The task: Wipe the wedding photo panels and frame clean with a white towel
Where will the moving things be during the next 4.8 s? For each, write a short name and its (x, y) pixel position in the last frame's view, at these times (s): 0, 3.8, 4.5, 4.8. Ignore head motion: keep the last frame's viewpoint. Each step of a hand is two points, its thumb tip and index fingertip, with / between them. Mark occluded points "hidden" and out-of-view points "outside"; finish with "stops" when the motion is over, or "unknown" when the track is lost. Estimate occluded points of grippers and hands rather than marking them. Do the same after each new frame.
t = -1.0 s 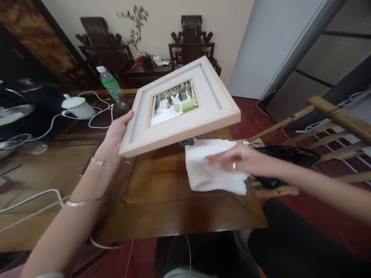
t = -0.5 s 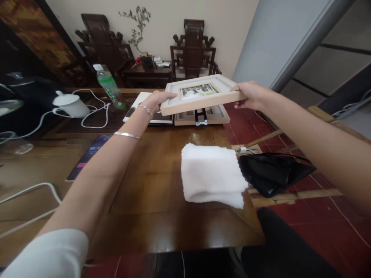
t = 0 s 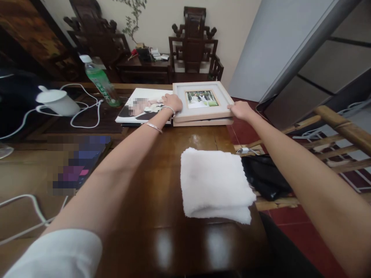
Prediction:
white towel: (216, 185) (291, 138) (230, 160) (214, 166)
white wedding couple photo panel: (144, 106) (157, 198) (173, 181) (178, 177)
left hand: (185, 104)/(176, 101) (117, 141)/(122, 141) unknown
right hand: (227, 107)/(230, 109) (325, 80)/(324, 99) unknown

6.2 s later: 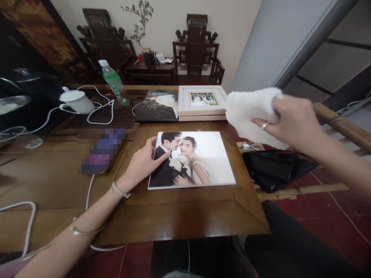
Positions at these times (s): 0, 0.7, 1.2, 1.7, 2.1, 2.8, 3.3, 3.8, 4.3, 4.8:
white towel: (256, 117) (219, 148) (220, 157) (212, 131) (212, 130) (218, 147) (218, 144) (219, 137) (220, 165) (212, 131)
white wedding couple photo panel: (191, 158) (190, 155) (190, 154) (191, 152) stops
left hand: (170, 153)/(160, 139) (169, 149)/(160, 142) (172, 154)/(173, 142) (173, 152)/(174, 141) (175, 155)/(174, 142) (169, 149)/(170, 137) stops
right hand: (253, 120)/(265, 120) (223, 160)/(209, 164) (219, 176)/(207, 179) (216, 142)/(203, 143) (217, 140)/(206, 141) (224, 163)/(202, 162) (226, 158)/(210, 160) (225, 150)/(212, 151) (226, 183)/(208, 188) (214, 142)/(201, 143)

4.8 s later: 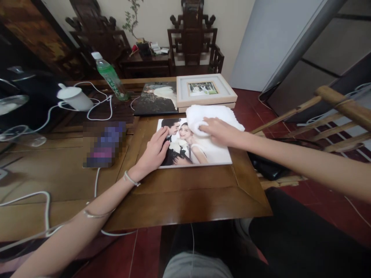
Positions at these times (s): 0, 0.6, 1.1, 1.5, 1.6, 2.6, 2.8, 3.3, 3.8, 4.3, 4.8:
white towel: (213, 120) (213, 149) (207, 122) (206, 161) (204, 153) (203, 153) (197, 130) (202, 143) (200, 128) (185, 151) (205, 127)
left hand: (169, 142)/(172, 130) (169, 141)/(171, 130) (169, 142)/(171, 130) (168, 141)/(172, 130) (168, 141)/(172, 130) (166, 141)/(171, 130) (167, 141)/(171, 129) (167, 141)/(171, 129) (168, 141)/(172, 129) (152, 133)/(158, 121) (171, 142)/(171, 131)
right hand: (215, 132)/(202, 134) (215, 164)/(197, 168) (206, 133)/(193, 134) (197, 181)/(187, 183) (198, 170)/(184, 173) (200, 170)/(184, 174) (196, 143)/(180, 145) (199, 160)/(184, 162) (198, 142)/(181, 141) (186, 167)/(178, 175) (205, 141)/(194, 142)

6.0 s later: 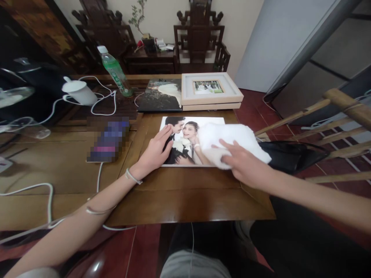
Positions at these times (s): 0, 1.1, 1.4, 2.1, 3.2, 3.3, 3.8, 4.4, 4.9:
white towel: (232, 145) (230, 149) (229, 159) (220, 119) (219, 135) (221, 153) (210, 128) (207, 136) (201, 130)
right hand: (237, 165)/(221, 166) (237, 168)/(220, 169) (240, 177)/(224, 184) (225, 130)/(213, 132) (219, 152)/(204, 152) (223, 174)/(205, 174) (212, 142)/(199, 144) (205, 152)/(192, 153) (199, 143)/(187, 146)

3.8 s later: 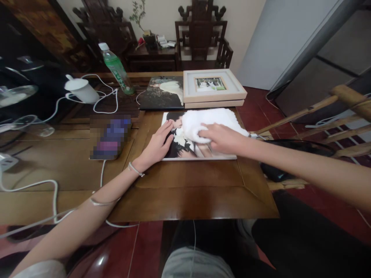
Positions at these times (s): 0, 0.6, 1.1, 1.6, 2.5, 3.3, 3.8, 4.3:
white towel: (212, 125) (209, 134) (204, 127) (205, 123) (199, 118) (208, 127) (180, 113) (213, 112)
left hand: (174, 135)/(176, 123) (173, 135)/(176, 123) (172, 135)/(176, 123) (172, 134)/(176, 123) (171, 131)/(173, 119) (176, 134)/(178, 125) (176, 135)/(180, 129) (176, 136)/(180, 126)
right hand: (214, 139)/(201, 142) (207, 150)/(194, 151) (202, 141)/(189, 143) (200, 135)/(190, 138) (193, 131)/(178, 129) (213, 140)/(202, 145) (177, 122)/(167, 124) (211, 117)/(208, 120)

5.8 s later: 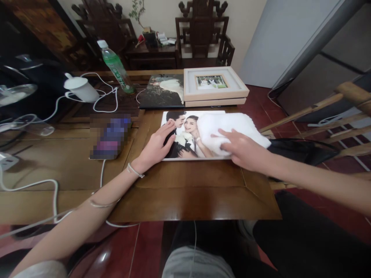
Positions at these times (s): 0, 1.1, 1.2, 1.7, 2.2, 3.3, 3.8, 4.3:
white towel: (231, 134) (225, 137) (226, 147) (213, 128) (211, 129) (211, 116) (215, 143) (204, 112)
right hand: (235, 151)/(221, 153) (226, 155)/(212, 158) (229, 166)/(213, 170) (214, 143)/(203, 145) (211, 145)/(198, 148) (208, 129)/(200, 132) (213, 160)/(198, 163) (196, 128)/(190, 127)

